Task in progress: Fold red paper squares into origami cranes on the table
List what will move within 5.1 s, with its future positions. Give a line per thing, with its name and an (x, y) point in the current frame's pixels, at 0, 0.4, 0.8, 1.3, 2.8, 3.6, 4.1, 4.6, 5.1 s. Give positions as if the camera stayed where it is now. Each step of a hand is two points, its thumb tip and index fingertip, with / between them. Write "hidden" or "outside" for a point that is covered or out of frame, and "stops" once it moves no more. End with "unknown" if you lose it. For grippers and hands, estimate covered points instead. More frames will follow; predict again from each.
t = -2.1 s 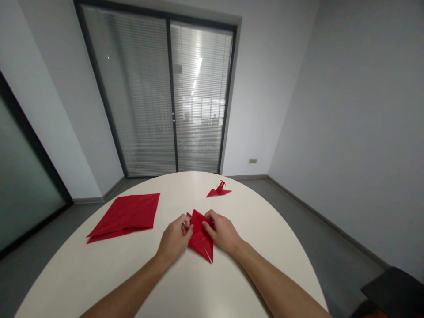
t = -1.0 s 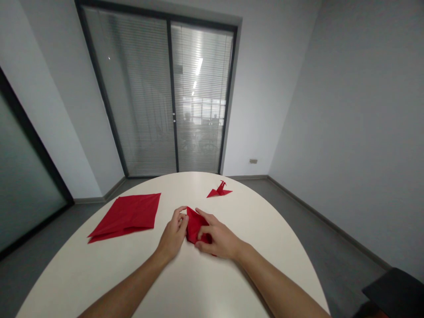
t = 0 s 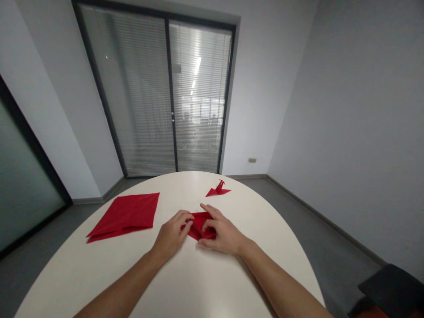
partly folded red origami paper: (200, 225) (199, 224) (199, 225) (200, 224) (203, 225) (204, 230) (204, 236) (202, 241) (201, 241)
left hand: (190, 222)/(195, 220) (189, 220)/(193, 220) (185, 218)/(187, 214) (187, 217)/(189, 215) (194, 234)/(201, 235) (193, 234)/(201, 232) (195, 229)/(200, 226) (195, 223)/(195, 216) (189, 221)/(192, 221)
right hand: (203, 245)/(205, 237) (206, 239)/(202, 236) (206, 234)/(205, 236) (207, 234)/(205, 234) (212, 232)/(206, 215) (213, 221)/(211, 222) (207, 227)/(207, 223) (207, 232)/(204, 229) (204, 227)/(204, 231)

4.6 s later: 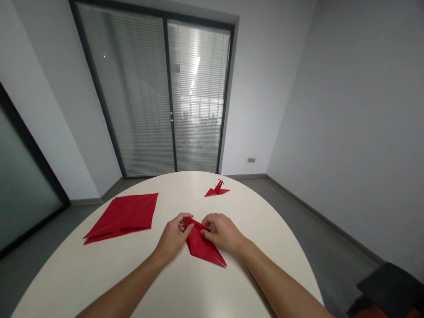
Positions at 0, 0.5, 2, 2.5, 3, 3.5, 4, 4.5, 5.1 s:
partly folded red origami paper: (200, 242) (199, 241) (203, 232) (199, 233) (200, 229) (198, 226) stops
left hand: (193, 224)/(193, 217) (187, 221)/(190, 222) (199, 242)/(205, 233) (195, 243)/(205, 233) (196, 240)/(203, 226) (193, 236)/(192, 222) (197, 240)/(199, 224) (194, 234)/(197, 231) (189, 230)/(194, 229)
right hand: (205, 232)/(202, 229) (203, 228)/(202, 231) (210, 242)/(199, 229) (204, 233)/(198, 220) (200, 237)/(200, 217) (202, 237)/(201, 220) (202, 236)/(201, 219) (207, 228)/(204, 230) (211, 228)/(203, 228)

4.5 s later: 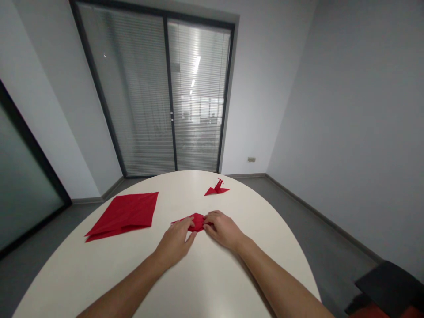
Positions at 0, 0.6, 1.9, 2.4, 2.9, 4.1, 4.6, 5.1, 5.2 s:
partly folded red origami paper: (197, 222) (197, 224) (199, 220) (200, 221) (199, 224) (203, 228) stops
left hand: (193, 232)/(196, 229) (188, 227)/(193, 226) (194, 232)/(200, 225) (195, 234)/(202, 227) (196, 236)/(197, 233) (198, 247)/(203, 234) (198, 245)/(207, 236) (200, 253)/(208, 251) (199, 253)/(206, 253)
right hand: (206, 225)/(203, 228) (210, 225)/(203, 225) (209, 235)/(203, 235) (212, 240)/(211, 242) (210, 243)/(205, 246) (209, 223)/(205, 224) (209, 224)/(208, 225) (209, 233)/(204, 221) (209, 235)/(204, 220)

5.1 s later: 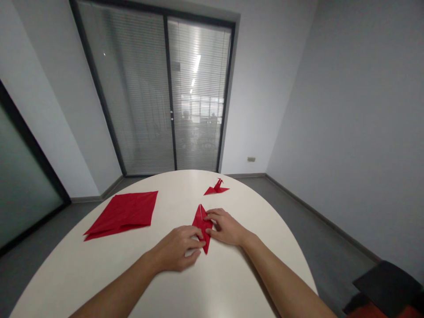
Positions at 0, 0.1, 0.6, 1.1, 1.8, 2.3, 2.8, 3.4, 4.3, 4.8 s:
left hand: (198, 252)/(206, 250) (198, 252)/(205, 252) (198, 257)/(207, 252) (198, 253)/(206, 252) (200, 256)/(209, 242) (191, 242)/(204, 235) (186, 242)/(204, 232) (194, 240)/(204, 232) (188, 224)/(196, 221) (195, 228)/(199, 222)
right hand: (208, 232)/(203, 220) (207, 234)/(203, 220) (206, 230)/(201, 218) (207, 223)/(207, 224) (211, 230)/(207, 227) (209, 228)/(203, 227) (208, 229)/(202, 227) (209, 222)/(203, 225) (207, 231)/(200, 218) (209, 225)/(203, 224)

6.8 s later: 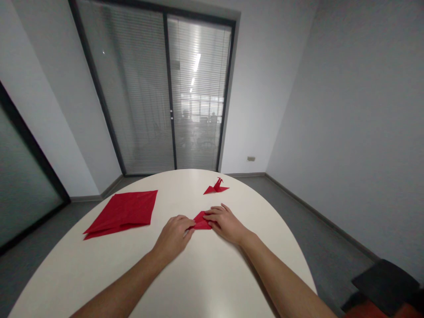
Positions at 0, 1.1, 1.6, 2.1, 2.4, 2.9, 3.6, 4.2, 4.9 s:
left hand: (192, 230)/(198, 227) (189, 230)/(197, 228) (187, 229)/(197, 224) (192, 231)/(199, 226) (193, 233)/(200, 226) (193, 232)/(199, 227) (193, 232)/(201, 226) (192, 235)/(206, 227) (192, 239)/(206, 227)
right hand: (210, 223)/(201, 220) (210, 220)/(206, 221) (201, 230)/(201, 229) (205, 231)/(203, 213) (203, 229)/(202, 215) (205, 229)/(203, 215) (205, 228)/(202, 213) (204, 234)/(201, 213) (206, 245)/(198, 216)

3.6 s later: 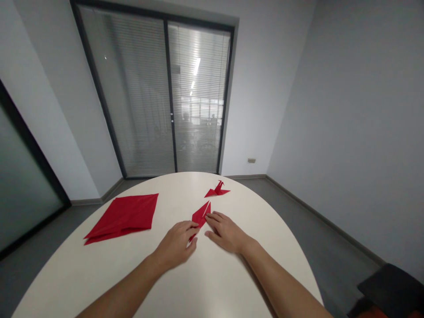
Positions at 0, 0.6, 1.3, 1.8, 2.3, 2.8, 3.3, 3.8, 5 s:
left hand: (194, 238)/(202, 231) (194, 241)/(208, 233) (194, 245)/(208, 233) (194, 243)/(207, 231) (193, 239)/(204, 232) (192, 231)/(197, 230) (191, 226)/(195, 227) (190, 227)/(197, 228) (194, 234)/(200, 222)
right hand: (207, 233)/(203, 218) (206, 240)/(203, 218) (207, 251)/(199, 221) (210, 249)/(199, 224) (214, 241)/(198, 232) (219, 236)/(201, 238) (207, 234)/(202, 234) (208, 225)/(201, 228) (208, 229)/(210, 213)

